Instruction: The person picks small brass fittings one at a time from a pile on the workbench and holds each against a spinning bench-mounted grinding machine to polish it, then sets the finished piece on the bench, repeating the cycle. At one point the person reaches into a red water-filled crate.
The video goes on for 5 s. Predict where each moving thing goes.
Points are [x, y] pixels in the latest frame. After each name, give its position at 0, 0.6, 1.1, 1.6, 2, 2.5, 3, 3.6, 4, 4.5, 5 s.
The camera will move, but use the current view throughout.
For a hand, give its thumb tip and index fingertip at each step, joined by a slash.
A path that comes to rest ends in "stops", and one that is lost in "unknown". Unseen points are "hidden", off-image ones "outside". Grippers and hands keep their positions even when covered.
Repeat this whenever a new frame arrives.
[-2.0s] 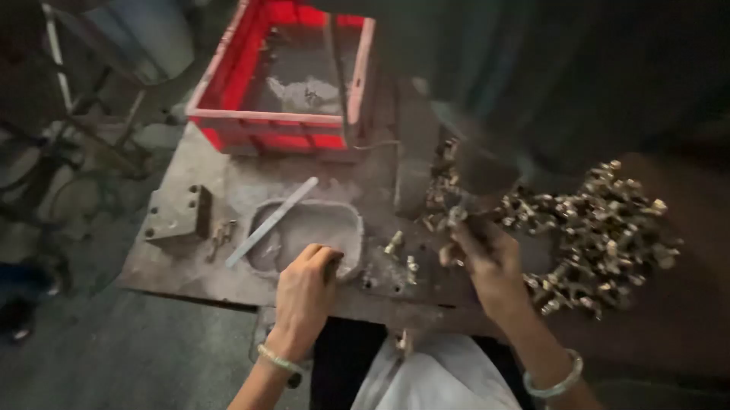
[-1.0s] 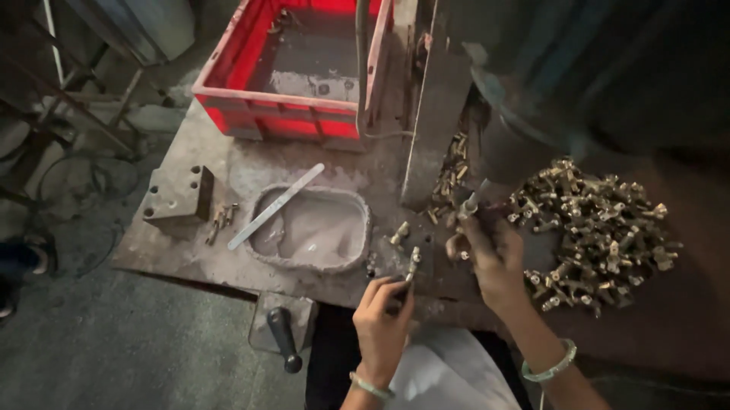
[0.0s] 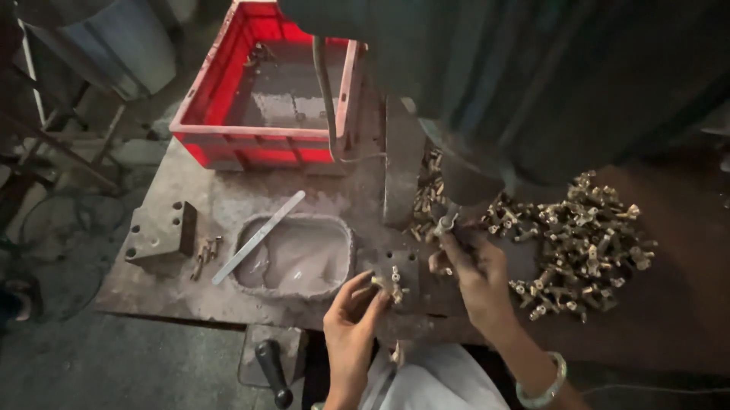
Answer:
brass valve fitting: [444, 225] [427, 268] [347, 217] hidden hidden hidden hidden hidden hidden hidden hidden
brass valve fitting: [386, 286] [379, 272] [373, 261] stops
brass valve fitting: [396, 279] [396, 279] [397, 273] [449, 232] [455, 228] [458, 228] [461, 230] [457, 232] [448, 231] [435, 237] [426, 232]
brass valve fitting: hidden hidden hidden hidden hidden [451, 282] [433, 292] [393, 288] stops
dark rag: [465, 236] [451, 273] [418, 279] [468, 246] [466, 223] [467, 226] [471, 222] [466, 225] [467, 239] [468, 237] [464, 232]
small metal applicator rod: hidden hidden hidden hidden hidden hidden hidden hidden hidden [317, 275] [376, 307]
left hand: [383, 293]/[374, 271] [391, 270]/[404, 238] [323, 258]/[319, 236] [448, 249]/[439, 221] [441, 277]/[461, 255] [445, 292]/[441, 281] [411, 333]/[431, 299] [435, 295]/[431, 282] [327, 297]/[344, 269] [326, 280]/[328, 269] [384, 321]/[377, 308]
right hand: [448, 238]/[437, 233] [436, 283]/[434, 259] [442, 310]/[427, 297] [452, 253]/[446, 242] [456, 230]/[443, 227] [452, 243]/[438, 229] [453, 241]/[438, 238] [446, 249]/[432, 240] [443, 240]/[437, 233] stops

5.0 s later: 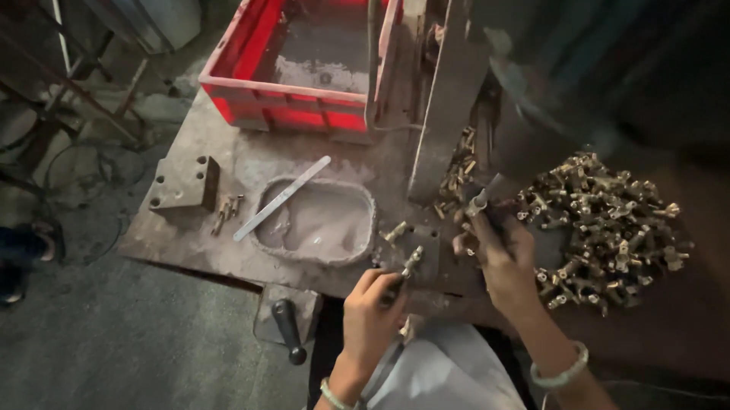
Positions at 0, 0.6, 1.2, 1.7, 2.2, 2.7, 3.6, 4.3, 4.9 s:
brass valve fitting: [396, 233] [409, 234] [410, 277] [437, 224] [407, 230] [402, 233] [393, 236] stops
brass valve fitting: [478, 204] [477, 206] [480, 208] [472, 212] [465, 229] [462, 260] hidden hidden hidden
brass valve fitting: [413, 260] [413, 260] [413, 260] [413, 260] [413, 260] [413, 260] [446, 235] [468, 219] [473, 210]
dark rag: [500, 214] [500, 218] [503, 218] [495, 222] [487, 239] [482, 269] [462, 242] [489, 221] [492, 214]
left hand: [404, 297]/[398, 283] [399, 253]/[405, 237] [405, 281]/[396, 258] [433, 247]/[420, 210] [399, 237]/[412, 203] [412, 266]/[426, 238] [447, 253]/[443, 227] [547, 253]/[565, 227] [560, 253]/[574, 232]
right hand: [477, 218]/[470, 213] [480, 221]/[471, 217] [481, 219]/[470, 212] [479, 225]/[469, 223] [465, 234]/[456, 229] [464, 258]/[459, 239] [452, 261]/[450, 233] [472, 228]/[461, 223] [468, 228]/[457, 217]

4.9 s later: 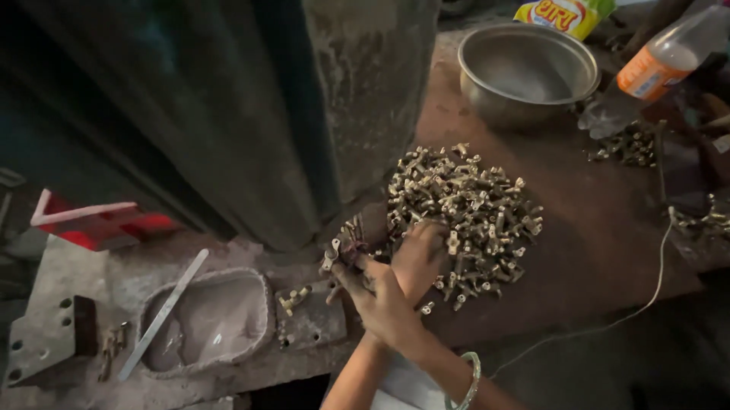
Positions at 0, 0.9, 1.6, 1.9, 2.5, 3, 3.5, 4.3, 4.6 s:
brass valve fitting: [332, 254] [302, 270] [285, 272] [252, 284] [231, 286] [253, 286] [271, 284] [241, 275] [334, 301]
brass valve fitting: hidden [296, 321] [255, 340] stops
dark rag: [356, 248] [312, 257] [311, 240] [306, 230] [305, 235] [313, 241] [319, 242] [322, 243] [347, 273]
small metal applicator rod: hidden hidden hidden hidden [274, 344] [299, 338] hidden hidden hidden
left hand: [442, 252]/[445, 230] [308, 328]/[307, 309] [337, 349]/[341, 327] [234, 336]/[237, 328] [279, 352]/[278, 341] [307, 340]/[301, 330] [295, 315]/[294, 293] [284, 302]/[265, 277] [290, 317]/[290, 289]
right hand: [337, 270]/[328, 262] [311, 267]/[320, 267] [298, 263]/[323, 276] [304, 241]/[329, 256] [299, 239]/[314, 261] [303, 241]/[315, 257] [307, 245]/[314, 250] [339, 262]/[338, 253] [359, 287]/[361, 276]

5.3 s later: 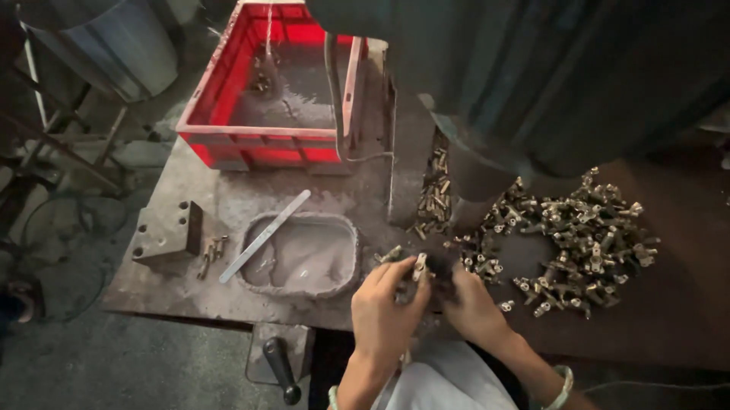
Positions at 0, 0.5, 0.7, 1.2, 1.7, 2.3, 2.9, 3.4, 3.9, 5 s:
brass valve fitting: [389, 256] [389, 256] [389, 256] [389, 256] [389, 256] [389, 256] [389, 256] [389, 256] [389, 256] [386, 274]
brass valve fitting: [420, 268] [465, 219] [471, 224] [496, 217] [481, 216] [478, 220] [464, 234] [446, 231] [442, 221] [452, 218]
brass valve fitting: hidden hidden hidden hidden [463, 316] [433, 299] [398, 278] stops
dark rag: [440, 271] [431, 208] [434, 199] [424, 203] [423, 218] [423, 213] [439, 206] [436, 204] [434, 194] [432, 200]
small metal applicator rod: hidden hidden hidden hidden hidden hidden hidden [327, 269] [375, 296] hidden
left hand: [429, 280]/[415, 261] [424, 294]/[416, 264] [483, 294]/[491, 274] [583, 250]/[576, 229] [461, 329]/[458, 311] [408, 289]/[415, 265] [352, 302]/[365, 282] [335, 274]/[335, 263] [375, 313]/[371, 297] [390, 287]/[380, 266]
right hand: [437, 289]/[435, 268] [431, 205]/[435, 223] [428, 206]/[437, 213] [424, 209]/[432, 221] [419, 232]/[436, 243] [420, 227]/[427, 232] [430, 206]/[446, 223] [428, 206]/[444, 227] [427, 202]/[434, 225] [428, 201]/[434, 220]

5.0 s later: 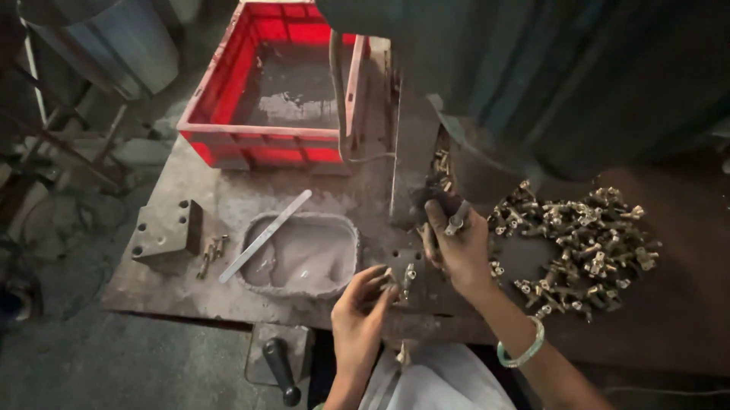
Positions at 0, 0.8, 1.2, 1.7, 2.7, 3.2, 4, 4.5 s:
brass valve fitting: [388, 277] [389, 266] stops
brass valve fitting: [456, 223] [454, 252] [413, 354] hidden hidden hidden hidden hidden
brass valve fitting: [408, 278] [408, 278] [408, 278] [421, 280] [485, 221] [487, 233] [473, 230] [455, 237]
brass valve fitting: hidden hidden hidden hidden hidden [501, 314] [400, 287] [400, 287]
dark rag: [435, 204] [435, 241] [435, 326] [436, 274] [423, 211] [423, 233] [425, 221] [432, 219]
left hand: [392, 291]/[382, 269] [399, 268]/[406, 242] [405, 371]/[401, 358] [429, 287]/[417, 262] [557, 277]/[547, 257] [486, 309]/[487, 302] [442, 331]/[445, 316] [329, 280]/[333, 270]
right hand: [431, 205]/[437, 224] [426, 257]/[425, 239] [444, 348]/[437, 321] [438, 297]/[433, 273] [433, 221]/[434, 215] [424, 232]/[438, 244] [419, 236]/[425, 243] [429, 214]/[432, 236]

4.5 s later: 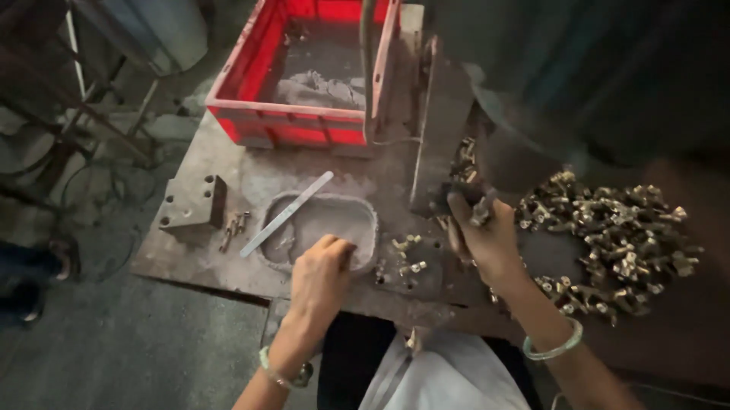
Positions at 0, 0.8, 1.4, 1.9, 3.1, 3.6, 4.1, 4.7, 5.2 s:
brass valve fitting: [480, 213] [472, 208] [477, 207] [481, 205] [457, 261] [312, 55] hidden hidden hidden
brass valve fitting: [413, 268] [413, 268] [413, 268] [413, 268] hidden hidden [478, 212] [467, 213] [465, 208]
dark rag: [456, 198] [456, 190] [460, 194] [460, 192] [447, 245] [438, 258] [491, 232] [490, 223] [487, 218]
small metal applicator rod: [347, 252] [383, 276] [390, 245] hidden hidden hidden hidden hidden hidden
left hand: [347, 254]/[351, 244] [384, 289]/[380, 279] [392, 263]/[392, 248] [412, 266]/[405, 249] [429, 263]/[429, 236] [373, 244]/[376, 218] [472, 229]/[470, 204] [555, 270]/[562, 252] [525, 267]/[541, 249]
right hand: [454, 193]/[455, 215] [449, 190]/[458, 214] [452, 192]/[450, 209] [455, 188]/[455, 204] [459, 270]/[468, 243] [454, 284]/[442, 272] [475, 236]/[474, 221] [471, 226]/[462, 226] [471, 225]/[467, 215]

